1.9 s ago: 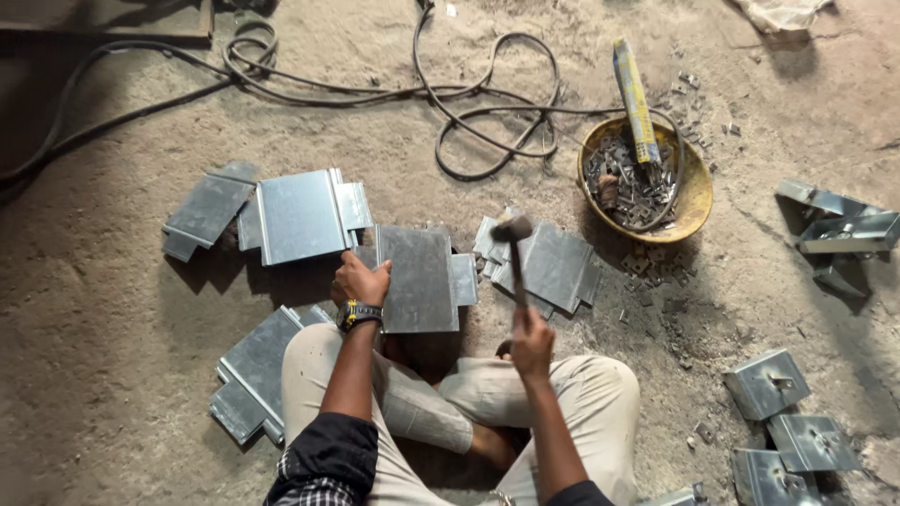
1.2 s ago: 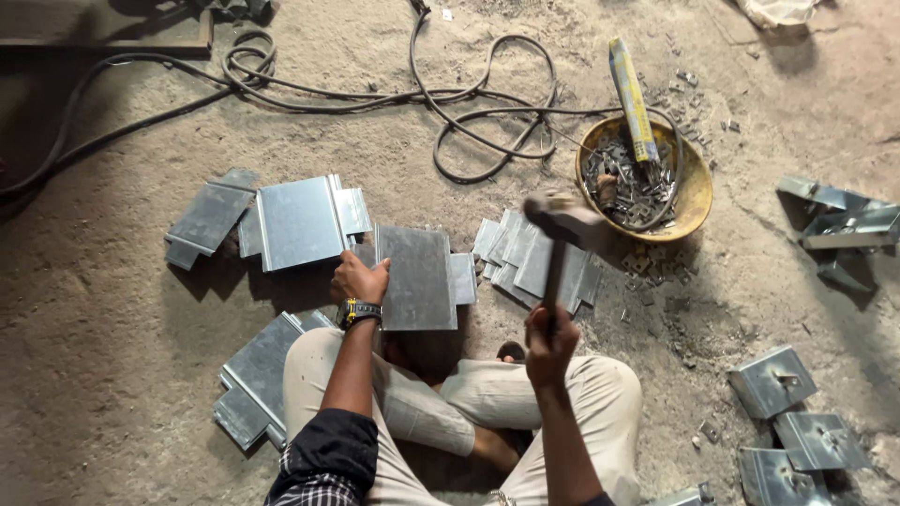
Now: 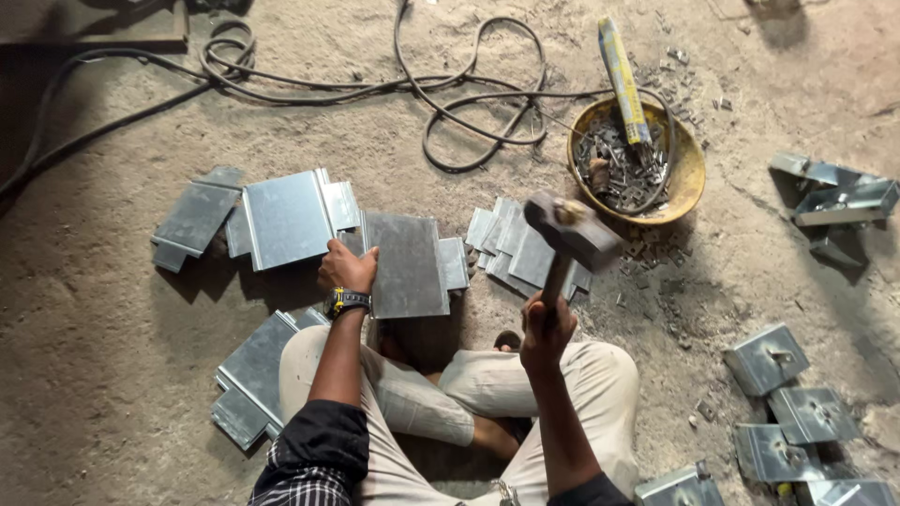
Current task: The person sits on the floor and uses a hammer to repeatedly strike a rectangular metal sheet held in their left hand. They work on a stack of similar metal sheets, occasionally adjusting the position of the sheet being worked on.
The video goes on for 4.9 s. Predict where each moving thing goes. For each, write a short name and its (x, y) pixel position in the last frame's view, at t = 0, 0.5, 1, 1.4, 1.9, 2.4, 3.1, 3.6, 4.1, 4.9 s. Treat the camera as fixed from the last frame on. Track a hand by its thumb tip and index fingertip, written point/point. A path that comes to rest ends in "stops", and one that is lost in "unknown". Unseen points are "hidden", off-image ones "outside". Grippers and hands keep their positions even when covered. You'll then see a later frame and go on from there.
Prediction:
wooden-handled hammer: (567, 250) (522, 249) (515, 240) (480, 267) (477, 273) (486, 276) (499, 255) (485, 261) (480, 267) (491, 275)
tabbed metal sheet: (405, 264) (405, 267) (403, 261) (399, 262) (402, 263) (405, 263) (402, 255) (399, 252) stops
right hand: (535, 305)/(530, 313) (517, 310)/(515, 317) (517, 306)/(514, 318) (491, 317)/(486, 322) (488, 316)/(494, 324) (498, 319)/(491, 332) (503, 310)/(497, 329) (492, 313)/(483, 323) (490, 320)/(483, 328) (498, 325)/(493, 327)

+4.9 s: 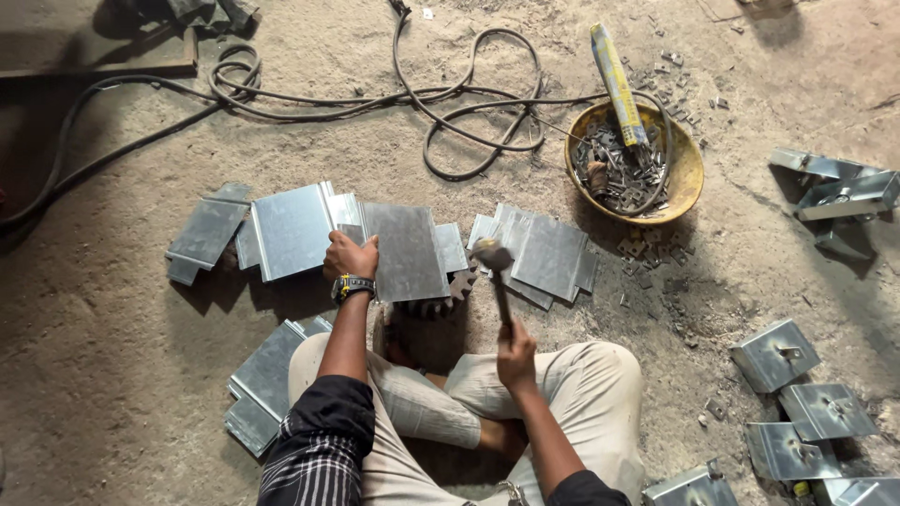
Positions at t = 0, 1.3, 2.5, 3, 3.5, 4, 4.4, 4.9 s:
wooden-handled hammer: (496, 275) (478, 273) (502, 273) (484, 278) (488, 274) (493, 253) (502, 254) (487, 261)

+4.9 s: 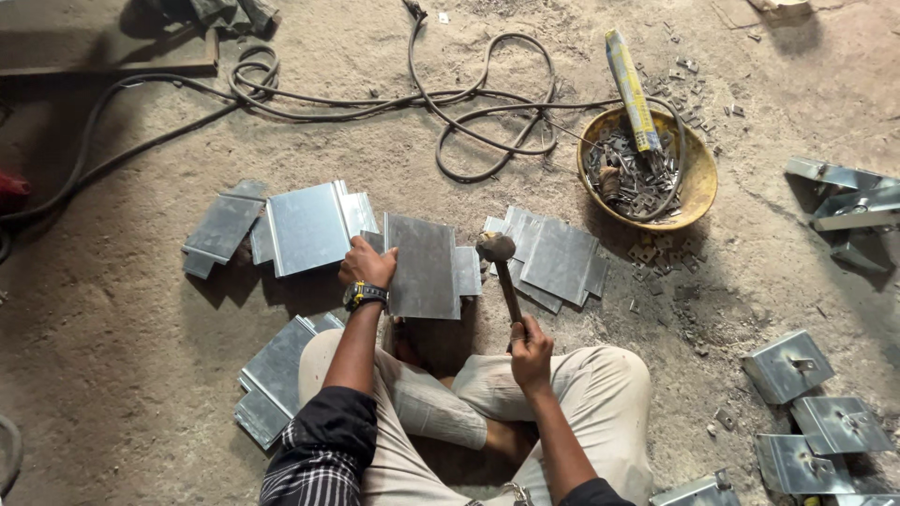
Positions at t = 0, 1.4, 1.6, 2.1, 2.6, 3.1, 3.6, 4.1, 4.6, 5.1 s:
wooden-handled hammer: (501, 267) (511, 267) (544, 261) (566, 264) (570, 258) (542, 262) (498, 276) (693, 271) (501, 265) (781, 313)
tabbed metal sheet: (422, 266) (427, 286) (432, 261) (419, 258) (443, 265) (447, 295) (448, 297) (459, 311) stops
left hand: (397, 253)/(361, 251) (384, 263)/(366, 268) (378, 250)/(371, 257) (411, 294)/(405, 289) (467, 264)/(434, 224) (421, 293)/(378, 282) (419, 285)/(382, 277) (425, 295)/(393, 283) (419, 296)/(395, 293) (419, 296)/(395, 293)
right hand: (517, 326)/(511, 335) (523, 316)/(518, 321) (547, 312)/(539, 320) (557, 310)/(549, 323) (559, 314)/(551, 327) (540, 315)/(541, 319) (501, 331)/(500, 334) (606, 323)/(588, 309) (515, 301)/(513, 316) (617, 314)/(593, 288)

